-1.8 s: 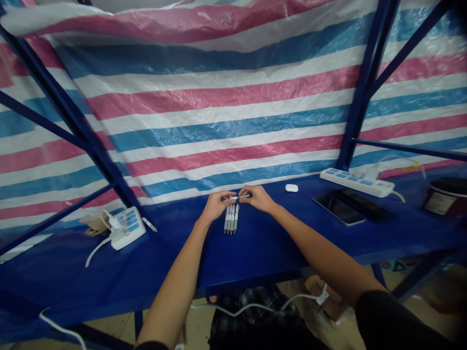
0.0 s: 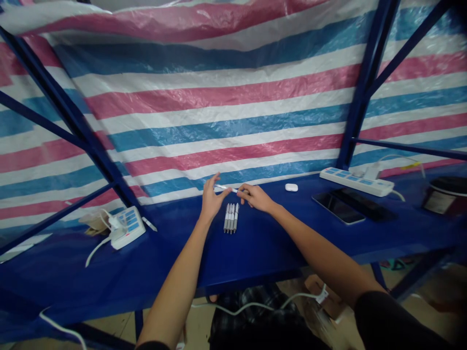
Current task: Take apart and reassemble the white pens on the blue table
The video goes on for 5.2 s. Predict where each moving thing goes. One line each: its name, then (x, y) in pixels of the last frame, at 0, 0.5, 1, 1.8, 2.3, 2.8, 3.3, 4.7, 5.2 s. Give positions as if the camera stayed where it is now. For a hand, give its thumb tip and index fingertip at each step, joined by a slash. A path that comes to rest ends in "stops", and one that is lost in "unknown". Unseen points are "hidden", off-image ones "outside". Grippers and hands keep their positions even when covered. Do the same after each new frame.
white pen with grey grip: (229, 189) (212, 205) (209, 213) (228, 221) (233, 216) (231, 218) (228, 222) stops
white pen with grey grip: (236, 219) (236, 219) (236, 219) (240, 216) (245, 213) stops
white pen with grey grip: (233, 219) (233, 219) (233, 219) (237, 217) (242, 214) stops
white pen with grey grip: (230, 219) (230, 219) (230, 219) (234, 217) stops
white pen with grey grip: (226, 219) (226, 219) (226, 219) (232, 217) stops
left hand: (231, 189)/(224, 177) (192, 184)/(196, 194) (216, 192)/(216, 192) (234, 212)/(229, 200) (234, 206)/(233, 197) (233, 208)/(232, 199) (230, 203)/(232, 199) (227, 203)/(231, 198) (227, 201)/(231, 196)
right hand: (237, 194)/(238, 196) (232, 197)/(230, 198) (234, 197)/(235, 199) (236, 209)/(243, 214) (241, 205)/(251, 212) (241, 207)/(247, 210) stops

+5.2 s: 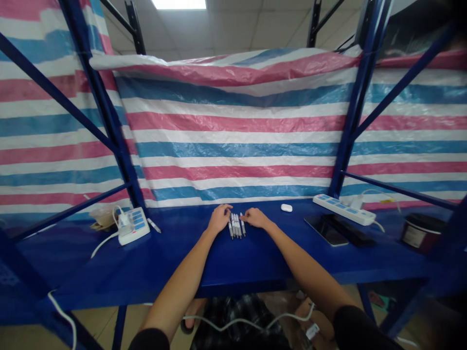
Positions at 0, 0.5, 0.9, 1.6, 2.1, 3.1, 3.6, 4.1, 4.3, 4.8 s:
white pen with grey grip: (243, 225) (244, 224) (248, 214) (242, 209) (242, 208) (238, 208) (234, 209) (230, 208) stops
left hand: (229, 212)/(233, 208) (229, 207)/(234, 206) (232, 207)/(236, 198) (239, 210)/(242, 208) (239, 208)/(240, 209) (238, 211)/(242, 208) (235, 211)/(240, 208) (234, 209)/(236, 209) stops
right hand: (241, 218)/(246, 223) (241, 218)/(245, 218) (244, 208)/(244, 213) (240, 202)/(242, 213) (241, 206)/(244, 209) (240, 209)/(241, 205) (243, 209)/(243, 204) (250, 202)/(250, 204) (252, 197)/(251, 204) (252, 211)/(250, 212)

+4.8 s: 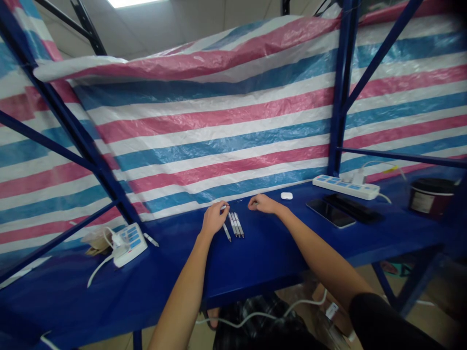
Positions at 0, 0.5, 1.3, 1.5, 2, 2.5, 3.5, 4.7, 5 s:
right hand: (250, 208)/(248, 208) (255, 213)/(253, 213) (245, 217)/(244, 217) (249, 205)/(248, 205) (248, 204)/(247, 204) (247, 206)/(246, 206) (242, 201)/(242, 202) (244, 202)/(245, 201) (239, 208)/(240, 207)

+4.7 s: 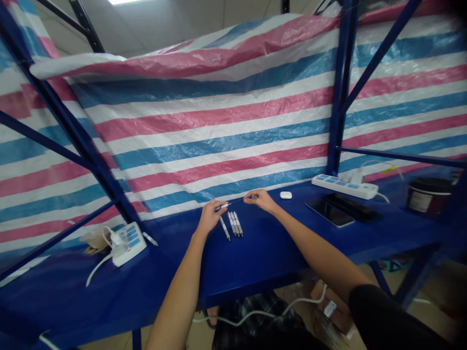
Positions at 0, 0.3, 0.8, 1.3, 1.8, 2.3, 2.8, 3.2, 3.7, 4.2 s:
white pen with grey grip: (223, 206) (226, 209) (224, 207) (226, 208) (226, 209) (231, 210) stops
right hand: (243, 201)/(244, 200) (238, 207)/(239, 206) (246, 194)/(242, 194) (245, 204)/(243, 201) (244, 205)/(243, 201) (238, 211)/(236, 207) stops

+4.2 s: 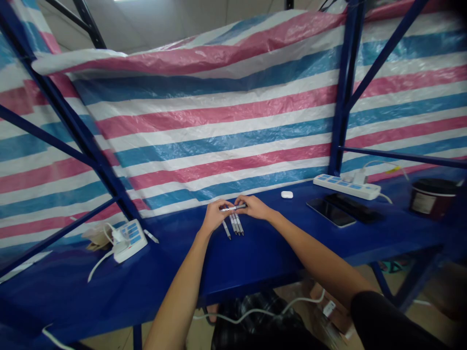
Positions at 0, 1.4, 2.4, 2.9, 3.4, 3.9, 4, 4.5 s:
white pen with grey grip: (234, 208) (207, 227) (222, 226) stops
white pen with grey grip: (239, 224) (239, 224) (243, 222) (248, 203) (238, 206) (236, 203) stops
left hand: (236, 210)/(234, 207) (215, 214)/(213, 210) (221, 212)/(220, 211) (224, 201)/(225, 194) (237, 208)/(239, 204) stops
right hand: (236, 210)/(236, 208) (234, 217)/(241, 219) (240, 218)/(246, 219) (246, 207)/(248, 207) (237, 203)/(241, 210) (237, 202)/(238, 207) (237, 203)/(236, 206) (236, 204)/(237, 200)

